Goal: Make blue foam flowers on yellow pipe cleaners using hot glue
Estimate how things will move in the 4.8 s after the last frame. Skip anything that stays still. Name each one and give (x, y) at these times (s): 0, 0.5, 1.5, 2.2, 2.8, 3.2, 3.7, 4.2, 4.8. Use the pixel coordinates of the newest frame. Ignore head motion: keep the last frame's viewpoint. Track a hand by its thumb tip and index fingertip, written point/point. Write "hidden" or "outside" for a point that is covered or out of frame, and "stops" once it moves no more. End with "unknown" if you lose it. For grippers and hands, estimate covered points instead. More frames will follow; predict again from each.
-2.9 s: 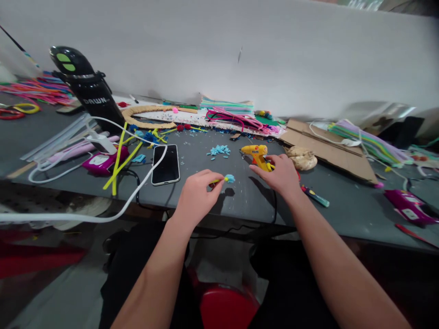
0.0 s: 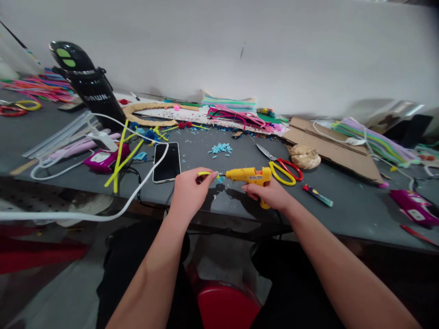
yellow pipe cleaner with blue foam flower: (215, 175) (214, 175) (214, 175) (211, 172) (208, 173) (211, 173) (216, 173) (223, 175) (227, 177)
yellow hot glue gun: (254, 177) (254, 178) (253, 178) (261, 157) (259, 154) (266, 158) stops
left hand: (217, 174)/(216, 176) (217, 172)/(216, 177) (218, 172)/(214, 180) (211, 169)/(211, 175) (208, 169)/(210, 174) (213, 169)/(215, 174) (218, 169)/(219, 173) (224, 173)/(225, 177) (228, 175)/(228, 175)
right hand: (243, 188)/(255, 195) (244, 189)/(254, 195) (243, 190)/(253, 195) (252, 163)/(264, 164) (248, 149)/(245, 148) (228, 156)/(227, 158) (244, 169)/(239, 168) (246, 174)/(244, 174) (249, 173)/(249, 174)

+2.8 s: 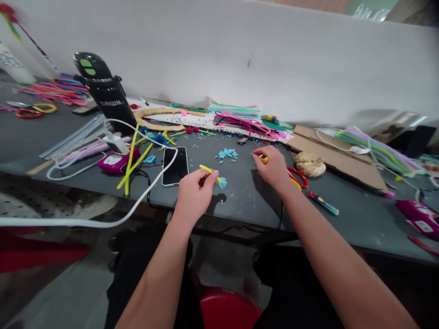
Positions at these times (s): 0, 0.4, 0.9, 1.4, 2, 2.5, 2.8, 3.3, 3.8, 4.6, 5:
yellow pipe cleaner with blue foam flower: (217, 178) (220, 178) (224, 179) (232, 181) (235, 183) (239, 185) (239, 186) (236, 184) stops
left hand: (217, 174)/(218, 179) (222, 174)/(222, 179) (227, 175)/(226, 178) (233, 178)/(233, 182) (237, 181)/(236, 181) (243, 182)/(241, 185) (242, 182)/(241, 185) (239, 179)/(237, 185) stops
right hand: (254, 155)/(251, 154) (233, 161)/(233, 163) (250, 175)/(245, 174) (253, 179)/(251, 180) (257, 179)/(256, 180) (251, 186)/(250, 187) (250, 187)/(247, 187) (250, 189)/(247, 188) (254, 193)/(247, 190) (251, 195)/(243, 192) (251, 195)/(242, 190)

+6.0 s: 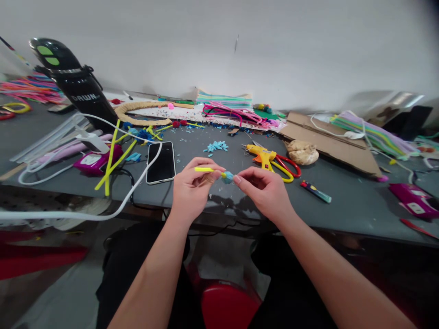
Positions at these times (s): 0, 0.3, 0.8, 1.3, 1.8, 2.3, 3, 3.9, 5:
yellow pipe cleaner with blue foam flower: (222, 174) (222, 174) (222, 174) (222, 174) (223, 174) (223, 174) (223, 175) (224, 175) (208, 172)
left hand: (222, 174)/(225, 172) (223, 174)/(227, 172) (223, 174)/(227, 172) (223, 174)/(227, 172) (225, 176)/(227, 171) (226, 177)/(227, 172) (225, 177)/(227, 170) (225, 176)/(226, 172) (211, 168)/(211, 175)
right hand: (234, 180)/(235, 182) (230, 185)/(233, 183) (233, 180)/(235, 183) (229, 184)/(233, 185) (229, 184)/(232, 187) (230, 183)/(240, 188) (232, 179)/(237, 188) (229, 184)/(236, 188) (224, 150)/(225, 151)

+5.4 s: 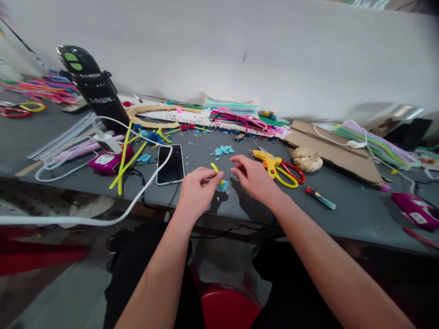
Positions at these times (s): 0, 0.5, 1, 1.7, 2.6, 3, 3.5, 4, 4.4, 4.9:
yellow pipe cleaner with blue foam flower: (220, 179) (224, 180) (229, 181) (230, 182) (230, 182) (232, 184) (233, 183) (233, 184) (232, 184) (229, 181)
left hand: (224, 176)/(224, 181) (228, 177)/(228, 183) (234, 177)/(231, 185) (234, 177)/(232, 185) (235, 176)/(233, 184) (237, 177)/(236, 185) (238, 178)/(237, 185) (238, 179)/(236, 187) (239, 178)/(236, 187) (234, 176)/(232, 182)
right hand: (234, 169)/(229, 163) (247, 181)/(239, 179) (247, 180)/(240, 174) (248, 184)/(238, 180) (249, 184)/(242, 184) (246, 190)/(246, 189) (250, 189)/(245, 189) (247, 192)/(243, 193) (246, 194)/(240, 197) (245, 194)/(236, 194)

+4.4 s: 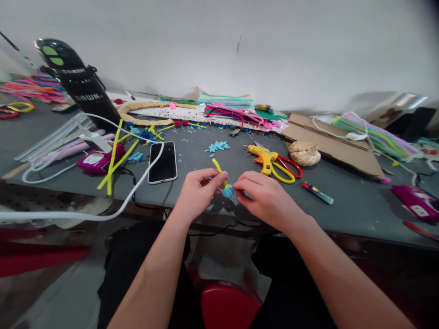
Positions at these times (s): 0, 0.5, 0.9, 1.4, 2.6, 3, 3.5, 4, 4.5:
left hand: (230, 175)/(228, 184) (225, 173)/(224, 179) (226, 174)/(227, 176) (227, 174)/(229, 174) (226, 172)/(226, 170) (226, 172)/(227, 171) stops
right hand: (238, 191)/(233, 194) (237, 191)/(228, 191) (237, 176)/(239, 184) (230, 181)/(233, 186) (226, 186)/(234, 192) (228, 185)/(234, 192) (232, 185)/(239, 196) (231, 179)/(237, 192) (227, 183)/(236, 193)

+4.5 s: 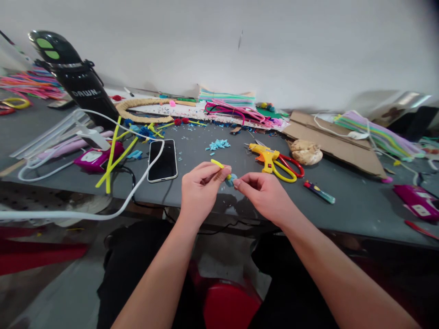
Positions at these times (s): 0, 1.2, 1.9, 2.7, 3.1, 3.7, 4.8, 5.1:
yellow pipe cleaner with blue foam flower: (227, 175) (227, 174) (229, 174) (230, 176) (229, 176) (227, 173) (233, 167) (229, 167)
left hand: (230, 172)/(232, 172) (230, 170)/(230, 169) (230, 171)/(230, 169) (233, 174)/(235, 174) (234, 175)/(235, 174) (230, 171)/(229, 170) (239, 183)/(240, 174) (238, 182)/(231, 175)
right hand: (230, 182)/(238, 193) (232, 182)/(230, 178) (240, 169)/(233, 179) (237, 179)/(233, 178) (235, 182)/(233, 179) (236, 180)/(232, 173) (242, 173)/(239, 170) (247, 166)/(247, 172)

